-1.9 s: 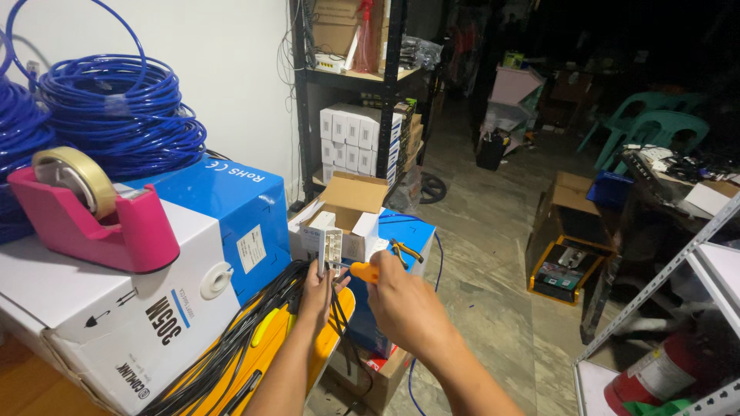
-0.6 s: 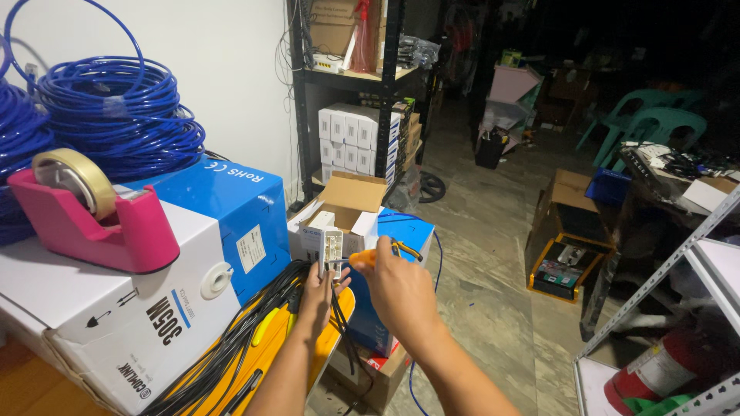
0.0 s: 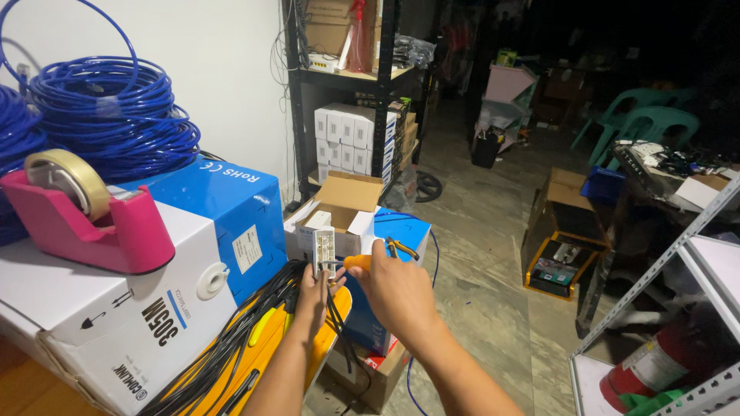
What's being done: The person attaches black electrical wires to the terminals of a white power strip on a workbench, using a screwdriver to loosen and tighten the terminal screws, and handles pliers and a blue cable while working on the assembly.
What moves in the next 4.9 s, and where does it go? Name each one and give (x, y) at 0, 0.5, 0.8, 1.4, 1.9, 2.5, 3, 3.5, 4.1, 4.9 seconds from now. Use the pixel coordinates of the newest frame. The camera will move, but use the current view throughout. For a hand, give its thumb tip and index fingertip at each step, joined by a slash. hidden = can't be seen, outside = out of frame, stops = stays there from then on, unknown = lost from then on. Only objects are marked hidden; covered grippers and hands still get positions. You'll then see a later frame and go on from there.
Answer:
white power strip: (324, 252) (326, 252) (328, 253) (325, 251) (320, 250) (320, 251) (318, 252) (325, 251) (327, 253) (340, 257)
orange-handled screwdriver: (355, 263) (353, 261) (353, 260) (351, 262) (368, 259) (369, 257) (352, 273) (356, 263) (403, 247) (415, 239)
left hand: (327, 269)/(330, 262) (328, 271)/(330, 261) (330, 271)/(331, 261) (328, 271)/(330, 260) (326, 269)/(325, 257) (324, 267)/(325, 257) (324, 267)/(324, 257) (326, 268)/(327, 260) (330, 269)/(331, 261) (342, 274)/(341, 264)
right hand: (355, 273)/(378, 261) (352, 270)/(373, 257) (351, 268)/(371, 257) (349, 272)/(365, 254) (363, 258)/(377, 247) (367, 258)/(382, 246) (352, 285)/(359, 265) (349, 267)/(367, 258) (400, 249)/(412, 244) (421, 242)/(427, 236)

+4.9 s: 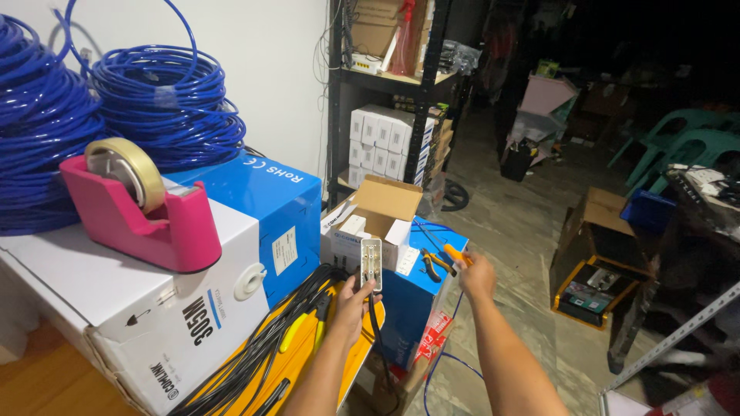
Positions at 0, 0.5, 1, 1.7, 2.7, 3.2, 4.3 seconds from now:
right hand: (455, 256)/(463, 250) (453, 253)/(455, 245) (374, 280)/(374, 269) (381, 284)/(377, 274) (380, 279)/(379, 281) (418, 261)/(420, 258) (467, 265)/(471, 264)

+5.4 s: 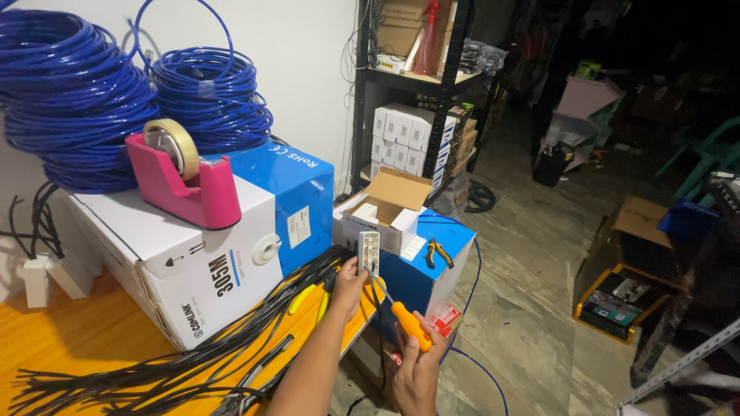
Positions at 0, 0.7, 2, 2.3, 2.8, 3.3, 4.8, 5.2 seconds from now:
orange-handled screwdriver: (402, 315) (402, 312) (380, 286) (383, 283) (386, 278) stops
black electrical cord: (380, 318) (378, 315) (364, 297) (367, 297) (372, 303) (373, 303) (374, 308) (377, 312)
right hand: (414, 338)/(421, 322) (413, 333)/(421, 318) (378, 299)/(389, 293) (383, 289)/(397, 278) (387, 284)/(399, 263) (386, 285)/(399, 265) (385, 284)/(404, 263) (390, 285)/(403, 261)

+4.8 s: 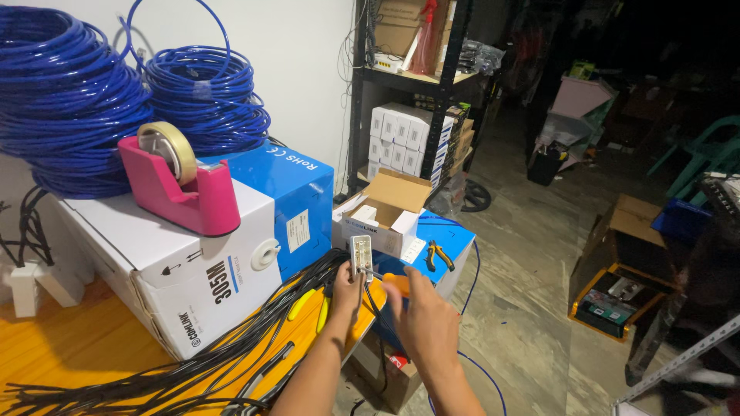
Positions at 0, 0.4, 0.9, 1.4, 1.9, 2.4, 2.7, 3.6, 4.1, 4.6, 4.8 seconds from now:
white power strip: (361, 257) (362, 257) (361, 257) (362, 258) (366, 259) (374, 260) (371, 260) (386, 264) (390, 268) (385, 262) (383, 266)
orange-handled screwdriver: (393, 281) (393, 282) (389, 282) (377, 290) (288, 296) (258, 319) (271, 310) stops
black electrical cord: (375, 312) (377, 316) (376, 314) (374, 321) (377, 320) (375, 326) (371, 322) (374, 336) (373, 332) stops
left hand: (367, 266)/(360, 253) (367, 269)/(359, 259) (366, 272)/(359, 261) (367, 274)/(360, 263) (367, 274)/(363, 262) (368, 276)/(360, 272) (369, 275)/(360, 269) (371, 278)/(365, 278) (374, 277)/(370, 273) (373, 275)/(371, 268) (376, 275)/(375, 268)
right hand: (388, 290)/(406, 267) (393, 291)/(406, 265) (385, 292)/(398, 263) (373, 304)/(378, 290) (276, 327)/(274, 317) (264, 335)/(254, 310) (310, 287)/(308, 273) (390, 257)/(401, 248) (394, 260)/(406, 252) (383, 269)/(380, 262) (384, 268)/(384, 264)

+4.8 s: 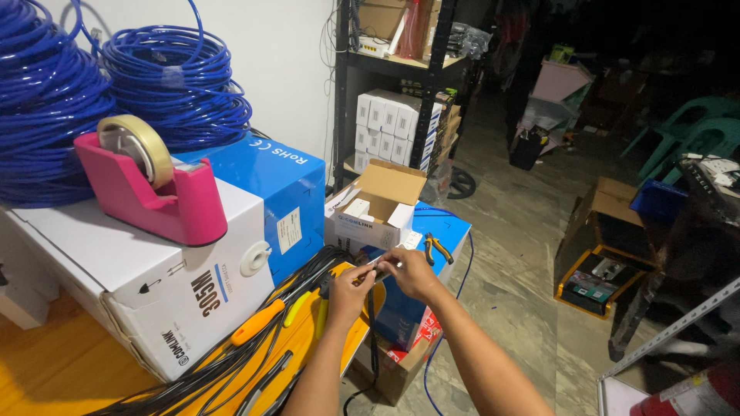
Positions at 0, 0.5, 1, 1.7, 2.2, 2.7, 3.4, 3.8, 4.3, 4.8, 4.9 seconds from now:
white power strip: (379, 263) (381, 268) (383, 270) (383, 271) (389, 275) (394, 277) (389, 284) (387, 278) (392, 282) stops
left hand: (373, 273)/(371, 266) (378, 272)/(377, 269) (377, 271)/(376, 267) (380, 273)/(380, 269) (378, 274)/(379, 271) (390, 281)/(387, 276) (385, 280)/(384, 276) (388, 280)/(386, 274) (381, 275)/(382, 273) (388, 283)/(386, 278) (386, 280)/(384, 275)
right hand: (381, 265)/(381, 261) (385, 268)/(389, 270) (389, 270)/(388, 269) (390, 273)/(394, 271) (394, 279)/(390, 271) (395, 274)/(397, 281) (391, 286)/(395, 279) (390, 280)/(397, 283) (392, 274)/(393, 269) (395, 276)/(397, 282) (396, 273)/(395, 276)

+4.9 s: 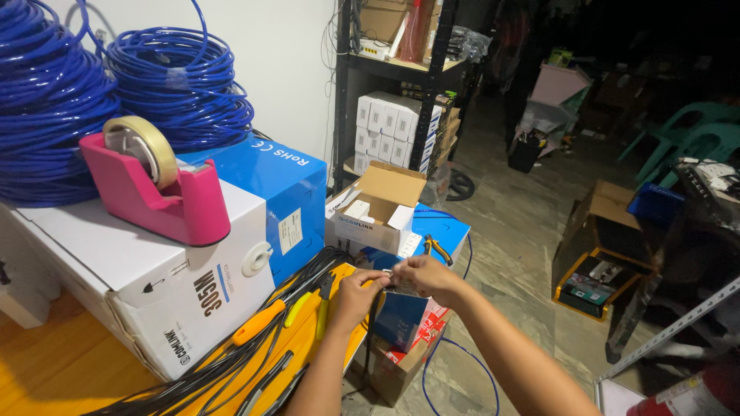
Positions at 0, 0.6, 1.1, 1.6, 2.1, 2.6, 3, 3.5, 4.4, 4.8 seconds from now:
white power strip: (397, 284) (394, 283) (390, 269) (402, 269) (402, 269) (387, 256) (387, 256) (393, 260) stops
black electrical cord: (370, 335) (368, 334) (369, 330) (385, 334) (390, 333) (392, 326) (396, 328) (398, 331) (394, 331) (389, 331)
left hand: (386, 281)/(384, 276) (384, 279)/(381, 276) (371, 271)/(371, 267) (388, 283)/(386, 274) (392, 286)/(388, 272) (386, 281)/(380, 267) (387, 282)/(380, 268) (388, 284)/(385, 272) (383, 282)/(381, 272) (383, 281)/(381, 275)
right hand: (396, 274)/(395, 277) (397, 264)/(400, 269) (398, 264)/(405, 250) (403, 260)/(404, 236) (404, 255)/(406, 242) (402, 271)/(404, 268) (391, 275)/(391, 274) (391, 280)/(394, 277) (398, 272)/(406, 260) (400, 270)/(405, 260)

